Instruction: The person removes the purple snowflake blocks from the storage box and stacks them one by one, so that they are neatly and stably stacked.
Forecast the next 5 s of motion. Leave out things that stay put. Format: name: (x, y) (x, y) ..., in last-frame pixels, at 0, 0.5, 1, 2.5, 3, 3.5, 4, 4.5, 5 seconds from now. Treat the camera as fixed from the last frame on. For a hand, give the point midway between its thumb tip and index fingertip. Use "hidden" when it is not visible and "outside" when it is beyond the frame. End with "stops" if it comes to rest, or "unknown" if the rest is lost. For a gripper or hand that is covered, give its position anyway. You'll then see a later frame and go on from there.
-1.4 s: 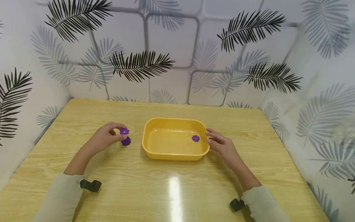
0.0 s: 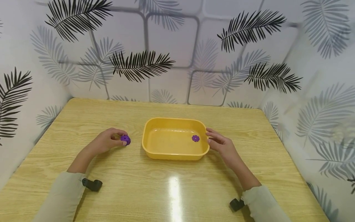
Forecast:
left hand: (132, 137) (132, 137) (132, 137) (182, 119) (192, 124) (195, 130) (195, 137) (195, 140) (194, 142)

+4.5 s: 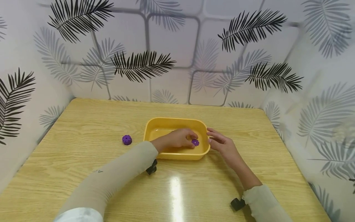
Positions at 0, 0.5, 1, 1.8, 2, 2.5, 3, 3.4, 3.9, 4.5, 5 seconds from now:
purple snowflake block: (195, 142) (194, 144) (194, 143) (194, 144) (194, 145) (195, 139) (191, 129) (175, 124) (156, 123) (134, 127) (126, 135)
left hand: (196, 140) (195, 142) (196, 141) (195, 143) (195, 144) (197, 139) (192, 129) (178, 124) (160, 123) (140, 126) (132, 133)

